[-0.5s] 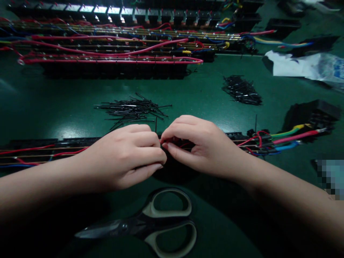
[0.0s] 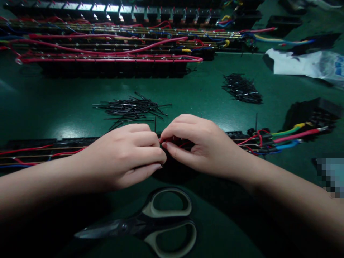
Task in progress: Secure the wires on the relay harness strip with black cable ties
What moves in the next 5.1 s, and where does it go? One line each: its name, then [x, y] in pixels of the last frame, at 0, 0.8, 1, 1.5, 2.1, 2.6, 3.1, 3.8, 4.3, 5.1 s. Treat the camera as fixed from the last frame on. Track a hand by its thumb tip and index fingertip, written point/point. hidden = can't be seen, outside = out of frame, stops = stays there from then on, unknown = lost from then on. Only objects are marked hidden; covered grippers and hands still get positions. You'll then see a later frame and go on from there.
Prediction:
left hand: [160, 158]/[159, 164] [159, 158]/[160, 164] [158, 158]/[160, 164] [158, 155]/[160, 164] [157, 152]/[160, 160] [158, 154]/[158, 160] [157, 155]/[156, 161] [156, 155]/[154, 162] stops
right hand: [165, 142]/[162, 146] [165, 142]/[162, 146] [165, 142]/[163, 146] [166, 144]/[165, 149] [169, 145]/[164, 151] [167, 144]/[161, 150] [165, 149]/[163, 153] [166, 151]/[167, 156] stops

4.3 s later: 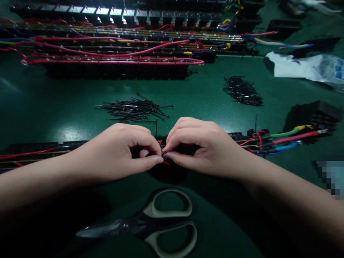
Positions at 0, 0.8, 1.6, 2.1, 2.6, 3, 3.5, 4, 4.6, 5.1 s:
right hand: [167, 150]/[168, 156] [168, 151]/[168, 158] [167, 151]/[168, 157] [167, 150]/[167, 156] [167, 151]/[167, 156] [166, 154]/[167, 158] [166, 151]/[166, 160] [169, 152]/[168, 161] [170, 153]/[168, 162] [175, 151]/[176, 160]

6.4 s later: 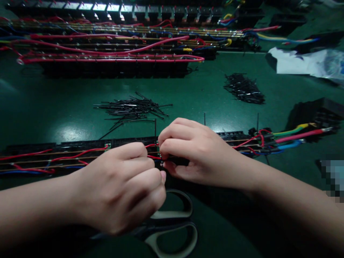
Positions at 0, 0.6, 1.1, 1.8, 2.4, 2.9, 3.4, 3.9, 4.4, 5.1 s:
scissors with black and beige handles: [146, 231] [146, 231] [146, 231] [146, 231] [146, 231] [146, 231] [146, 231] [146, 231] [146, 231] [132, 230]
black relay harness strip with colored wires: [153, 152] [153, 151] [152, 151] [152, 151] [152, 151] [152, 151] [152, 151] [153, 150] [154, 150] [137, 143]
left hand: [157, 183]/[157, 193] [156, 179]/[162, 175] [159, 187]/[149, 192] [159, 178]/[148, 186] [161, 174]/[150, 182] [160, 173]/[147, 184] [159, 174]/[147, 184] [161, 176]/[146, 182] [161, 179]/[148, 180] [164, 185]/[150, 172]
right hand: [164, 157]/[165, 160] [161, 161]/[161, 158] [164, 157]/[161, 158] [167, 154]/[162, 158] [166, 155]/[160, 158] [165, 154]/[160, 157] [165, 155]/[160, 157] [165, 154]/[159, 156] [164, 156]/[157, 155] [198, 217]/[191, 213]

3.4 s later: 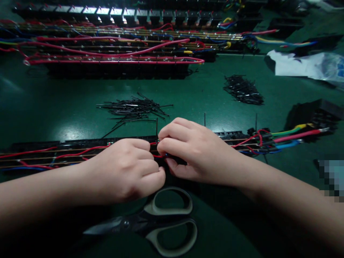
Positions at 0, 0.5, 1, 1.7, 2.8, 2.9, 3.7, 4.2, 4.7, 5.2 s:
scissors with black and beige handles: [142, 222] [142, 222] [142, 222] [141, 211] [209, 170] [214, 165] [185, 147] [185, 146] [186, 145] [189, 144]
black relay harness strip with colored wires: [153, 150] [154, 149] [155, 149] [138, 142] [142, 145] stops
black cable tie: [162, 163] [163, 164] hidden hidden [150, 171] [150, 171] [150, 171] [150, 171] [150, 171] [154, 166]
left hand: [160, 171]/[149, 182] [162, 173]/[147, 180] [162, 176]/[149, 178] [165, 182]/[151, 170] [142, 103]/[143, 109] [154, 109]/[151, 107] [153, 118]/[150, 121] [156, 120]/[151, 125] [158, 117]/[151, 121] [146, 172]/[139, 177]
right hand: [166, 153]/[161, 155] [166, 152]/[160, 154] [165, 155]/[158, 154] [198, 215]/[192, 211] [211, 182]/[229, 163] [214, 176]/[235, 163] [179, 162]/[203, 148] [186, 155]/[202, 145] [194, 152]/[203, 142] [198, 149]/[206, 140]

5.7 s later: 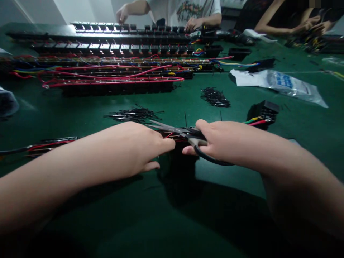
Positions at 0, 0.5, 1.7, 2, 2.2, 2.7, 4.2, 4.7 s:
scissors with black and beige handles: [189, 136] [204, 141] [199, 145] [200, 145] [199, 145] [198, 146] [206, 113] [207, 117]
black relay harness strip with colored wires: [167, 137] [167, 137] [167, 137] [167, 137] [167, 137] [167, 137] [157, 140] [137, 142]
left hand: [154, 162]/[161, 156] [154, 169]/[158, 174] [151, 169]/[155, 174] [149, 169]/[156, 173] [149, 170]/[155, 173] [148, 167]/[156, 169] [167, 149]/[163, 139] [143, 144]/[143, 141]
right hand: [186, 150]/[199, 140] [201, 156]/[222, 154] [197, 161]/[211, 153] [197, 161]/[210, 153] [197, 161]/[211, 153] [196, 162]/[207, 153] [195, 124]/[211, 121] [198, 129]/[216, 128]

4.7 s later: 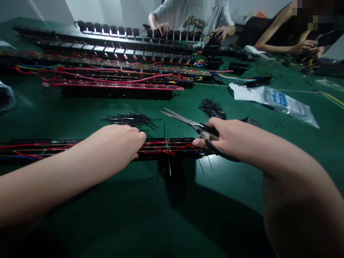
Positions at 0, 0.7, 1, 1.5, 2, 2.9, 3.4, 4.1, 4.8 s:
scissors with black and beige handles: [200, 129] [192, 150] [187, 149] [186, 149] [188, 147] [224, 147] [249, 146] [223, 146] [237, 134]
black relay harness strip with colored wires: [129, 148] [131, 153] [131, 153] [131, 153] [131, 153] [131, 153] [131, 153] [131, 153] [168, 149]
left hand: [135, 150]/[135, 147] [163, 130]/[161, 134] [164, 131]/[162, 135] [164, 131]/[162, 136] [165, 131]/[162, 134] [200, 128]/[196, 129] [198, 131]/[196, 133] [200, 128]/[200, 132] [152, 158]/[154, 166]
right hand: [191, 141]/[209, 140] [186, 162]/[203, 158] [182, 159]/[197, 153] [180, 159]/[197, 152] [190, 154]/[200, 151] unknown

